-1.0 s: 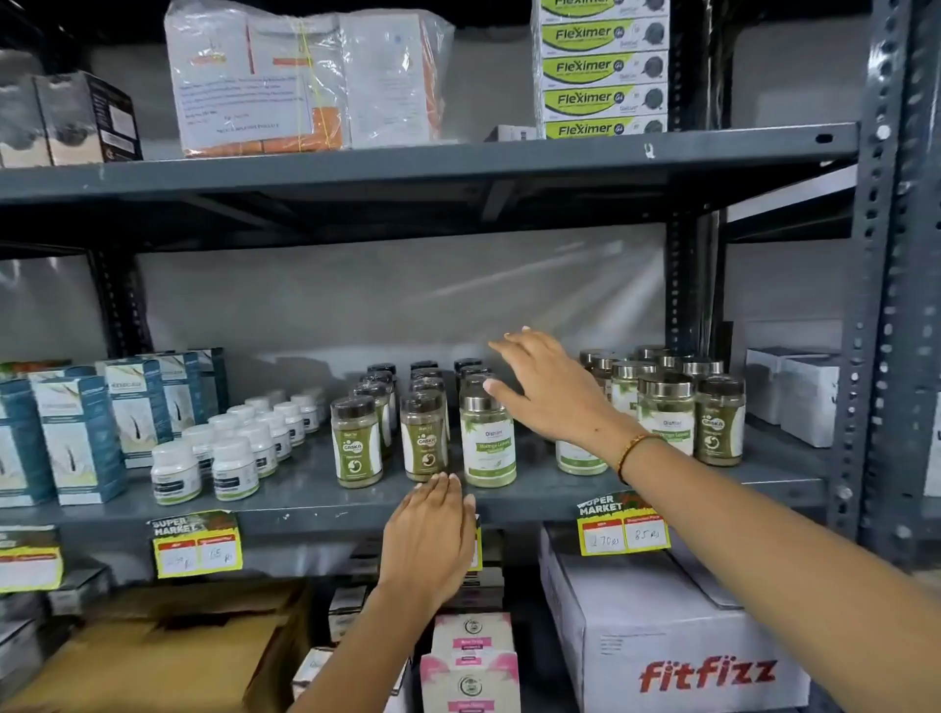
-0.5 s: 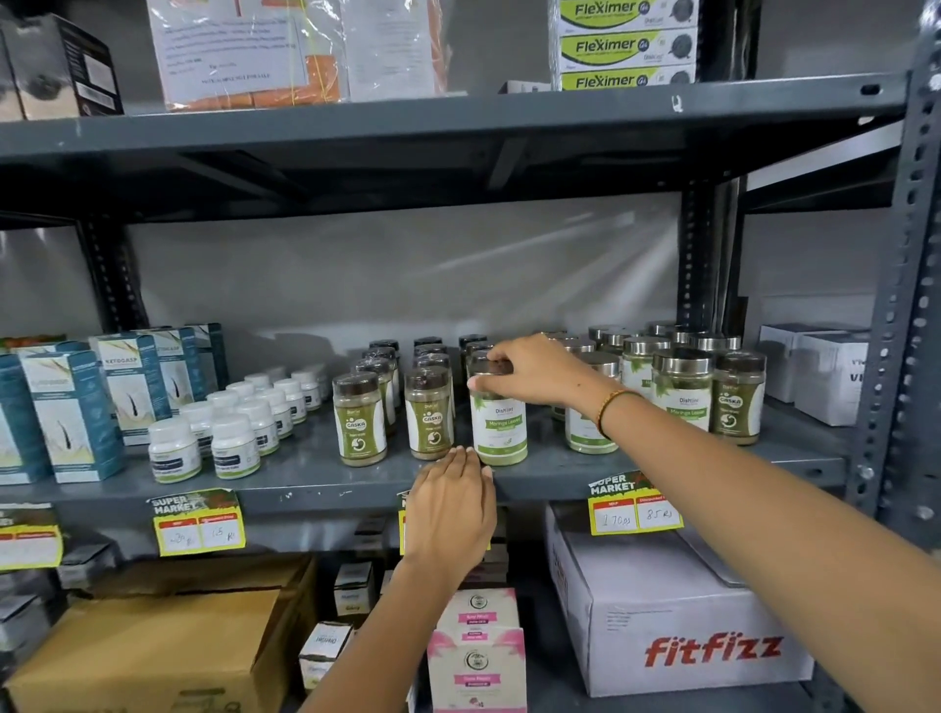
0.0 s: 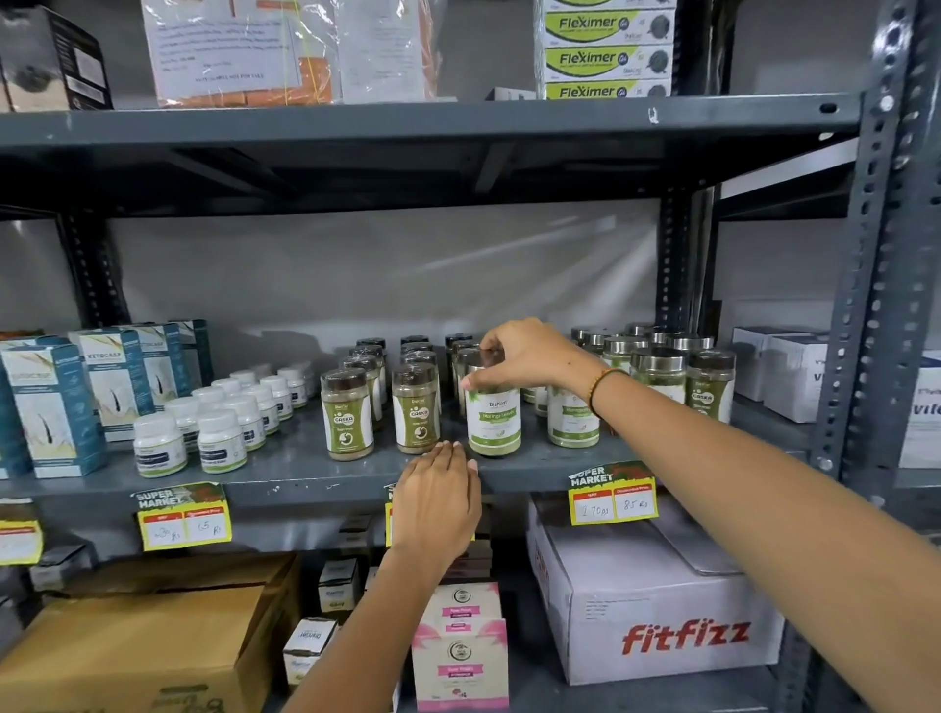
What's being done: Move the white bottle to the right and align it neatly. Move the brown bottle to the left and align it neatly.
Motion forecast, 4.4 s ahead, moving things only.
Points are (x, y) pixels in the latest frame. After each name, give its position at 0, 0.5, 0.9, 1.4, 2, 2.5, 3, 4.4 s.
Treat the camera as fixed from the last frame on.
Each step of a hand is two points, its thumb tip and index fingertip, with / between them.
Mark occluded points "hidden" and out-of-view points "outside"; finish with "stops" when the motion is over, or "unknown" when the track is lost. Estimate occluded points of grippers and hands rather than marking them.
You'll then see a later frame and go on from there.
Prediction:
white and green labelled jar with silver lid: (493, 404) (626, 362) (765, 384) (768, 404) stops
olive-brown jar with dark lid: (710, 390) (710, 390) (710, 390) (710, 390) (710, 390) (708, 396) (700, 325) (482, 401)
left hand: (468, 464)/(456, 449) (477, 468)/(466, 468) (477, 468)/(465, 468) (475, 468)/(463, 468) (475, 468)/(463, 466) (476, 466)/(464, 463) (475, 468)/(464, 462) (477, 462)/(468, 456)
right hand: (458, 381)/(489, 366) (594, 321)/(619, 313) (719, 349)/(765, 339) (734, 383)/(771, 362) (699, 352)/(710, 305) (691, 379)/(688, 353) (686, 319)/(683, 284) (473, 386)/(458, 359)

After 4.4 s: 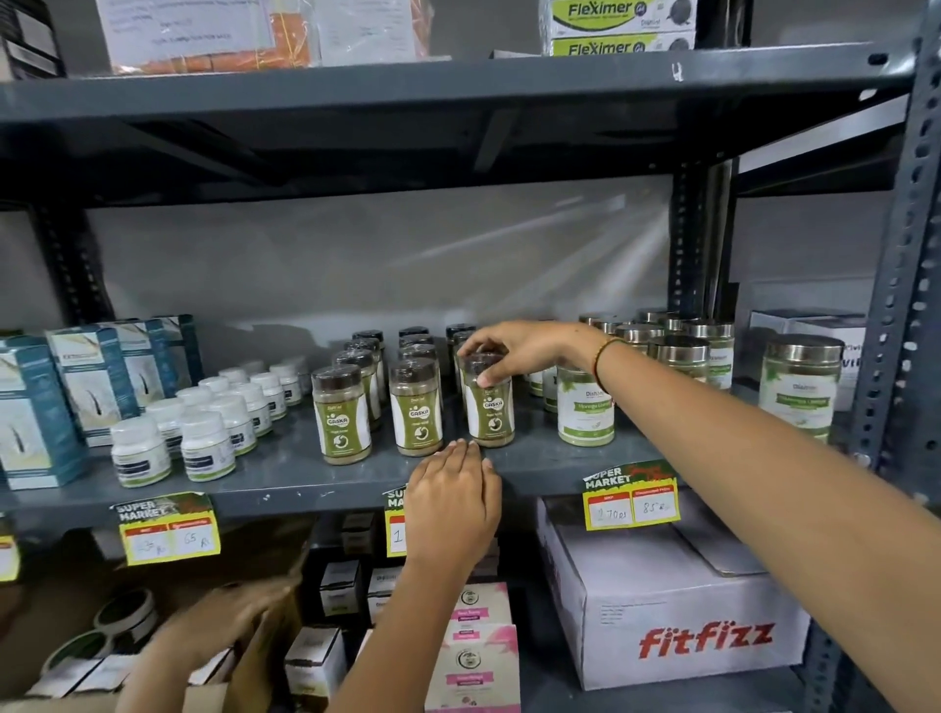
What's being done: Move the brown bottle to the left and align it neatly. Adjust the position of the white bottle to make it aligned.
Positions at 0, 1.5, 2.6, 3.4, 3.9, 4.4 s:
white and green labelled jar with silver lid: (798, 390) (791, 393) (777, 388) stops
right hand: (478, 382)/(461, 352) (769, 346)/(786, 344) (649, 343)/(678, 332) (614, 319)/(632, 286) (473, 384)/(476, 344) (464, 387)/(481, 347)

